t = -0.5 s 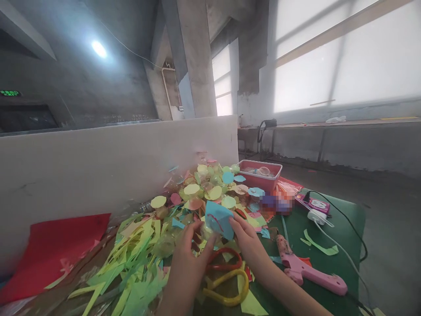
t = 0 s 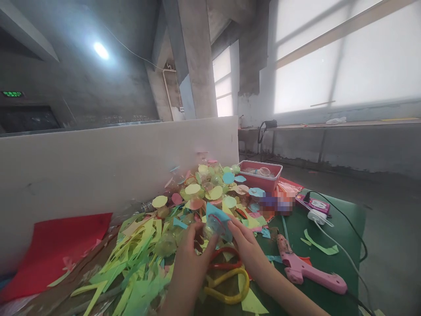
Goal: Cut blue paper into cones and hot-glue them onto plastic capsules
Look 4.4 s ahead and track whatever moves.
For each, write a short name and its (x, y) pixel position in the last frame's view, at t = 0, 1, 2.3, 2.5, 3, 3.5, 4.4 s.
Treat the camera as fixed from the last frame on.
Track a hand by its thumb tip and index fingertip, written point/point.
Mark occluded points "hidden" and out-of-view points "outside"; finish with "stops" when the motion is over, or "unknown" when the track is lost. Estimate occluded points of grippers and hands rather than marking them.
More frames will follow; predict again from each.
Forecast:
blue paper piece: (219, 220) (223, 226) (225, 229) (225, 230) (228, 236) (230, 235) (223, 228)
clear plastic capsule: (212, 228) (214, 233) (218, 233) (219, 233) (223, 238) (225, 237) (216, 234)
left hand: (216, 232)/(209, 229) (218, 236)/(211, 233) (216, 240)/(214, 226) (215, 242)/(215, 226) (213, 244)/(222, 228) (212, 243)/(223, 228) (221, 237)/(214, 225)
right hand: (229, 221)/(217, 213) (233, 215)/(211, 215) (237, 212)/(216, 223) (238, 210)/(215, 217) (243, 208)/(219, 214) (240, 210)/(221, 212) (230, 242)/(216, 218)

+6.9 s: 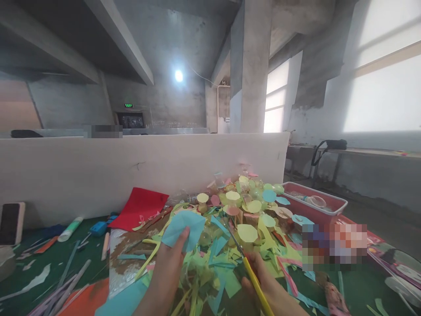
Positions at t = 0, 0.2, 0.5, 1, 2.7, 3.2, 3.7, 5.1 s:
blue paper piece: (184, 229) (190, 232) (196, 236) (201, 240) hidden (208, 245) stops
scissors with yellow and red handles: (242, 254) (237, 261) (237, 262) (236, 266) (239, 265) (240, 263) hidden (241, 266)
left hand: (191, 229)/(187, 224) (194, 233)/(190, 227) (202, 235)/(194, 223) (206, 239)/(197, 227) unknown
right hand: (237, 276)/(239, 266) (241, 283)/(234, 279) (242, 282)/(238, 283) (240, 290)/(240, 291) (239, 278)/(244, 286) (241, 277)/(242, 284) unknown

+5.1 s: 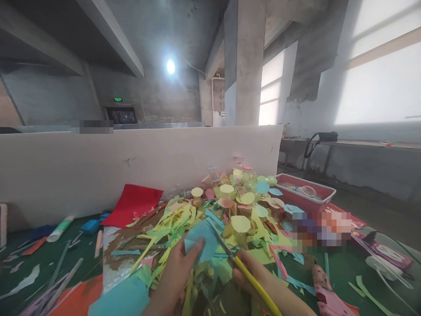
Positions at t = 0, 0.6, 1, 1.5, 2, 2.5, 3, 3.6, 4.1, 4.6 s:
blue paper piece: (201, 240) (202, 244) (197, 238) (198, 240) (203, 243) (200, 243) (200, 242) (201, 247) (194, 240) (186, 230)
left hand: (206, 236)/(203, 239) (206, 238)/(204, 239) (200, 231)/(197, 229) (202, 233)/(200, 236) (207, 236)/(205, 237) (204, 235)/(200, 234) (203, 234)/(200, 230) (206, 237)/(204, 233) (195, 230)/(191, 226) (189, 226)/(194, 228)
right hand: (233, 270)/(237, 274) (230, 273)/(239, 274) (232, 271)/(240, 274) (226, 275)/(241, 274) (228, 275)/(241, 277) (231, 276)/(241, 277) (225, 274)/(241, 274) (229, 278)/(243, 276) (229, 263)/(244, 266) (242, 273)/(244, 268)

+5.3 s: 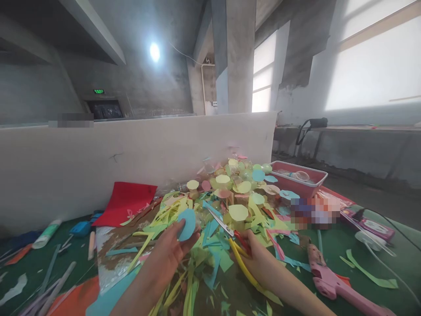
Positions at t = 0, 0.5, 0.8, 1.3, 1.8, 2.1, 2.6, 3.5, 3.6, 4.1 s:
blue paper piece: (186, 225) (180, 222) (183, 222) (186, 221) (197, 228) (216, 242) (223, 248) stops
clear plastic capsule: (188, 230) (188, 229) (190, 228) (194, 226) (205, 234) (224, 251) hidden hidden hidden hidden
scissors with yellow and red handles: (232, 235) (232, 234) (231, 235) (233, 235) (235, 242) (245, 250) (253, 255) stops
left hand: (185, 222)/(191, 219) (184, 230)/(190, 217) (185, 225)/(190, 223) (186, 226)/(192, 223) (197, 232)/(204, 234) (218, 241)/(219, 238) (228, 245)/(229, 241) (227, 245)/(231, 241) (228, 244)/(230, 240) (225, 243)/(217, 244)
right hand: (231, 252)/(237, 245) (231, 249)/(237, 245) (230, 247)/(237, 246) (229, 252)/(235, 248) (238, 243)/(236, 236) (233, 255)/(236, 247) (234, 253)/(237, 253) (237, 251)/(237, 255) (238, 249)/(236, 253) (232, 251)/(243, 265)

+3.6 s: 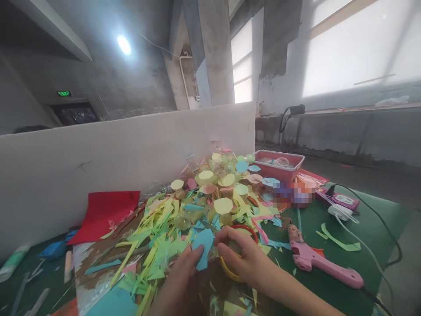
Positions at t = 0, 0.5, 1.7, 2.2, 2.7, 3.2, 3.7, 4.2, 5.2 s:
blue paper piece: (203, 248) (204, 249) (205, 252) (205, 252) (204, 252) (206, 250) (180, 231) (187, 224) (204, 210)
scissors with yellow and red handles: (230, 252) (230, 252) (230, 252) (230, 252) (230, 252) (230, 252) (219, 237) (219, 237) (219, 233)
left hand: (208, 243)/(212, 238) (206, 243)/(200, 244) (207, 245)/(200, 247) (205, 244)/(201, 246) (205, 244)/(198, 246) (203, 245)/(197, 245) (182, 233)/(181, 230) (188, 225)/(186, 228) (202, 208)/(199, 204)
right hand: (219, 246)/(218, 250) (214, 249)/(225, 260) (212, 247)/(223, 265) (213, 246)/(223, 264) (211, 245)/(220, 264) (209, 260)/(212, 272) (223, 237)/(231, 253) (231, 231)/(235, 238) (228, 252)/(236, 238)

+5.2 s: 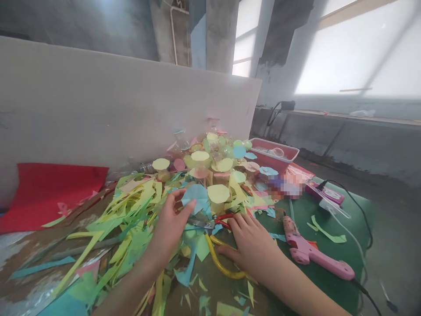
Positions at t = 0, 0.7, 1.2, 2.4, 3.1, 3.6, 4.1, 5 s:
blue paper piece: (195, 198) (172, 178) hidden (188, 193) stops
scissors with yellow and red handles: (212, 226) (204, 228) (228, 215) (227, 217) (228, 218) (233, 211) (231, 219) (233, 213)
left hand: (194, 196)/(188, 191) (177, 179)/(175, 175) unknown
right hand: (219, 245)/(228, 230) (215, 248)/(224, 240) (224, 241)/(221, 228) (220, 233)/(226, 231) (213, 232)/(231, 229) (218, 225)/(228, 224) (215, 236)/(228, 230) (220, 230)/(227, 227)

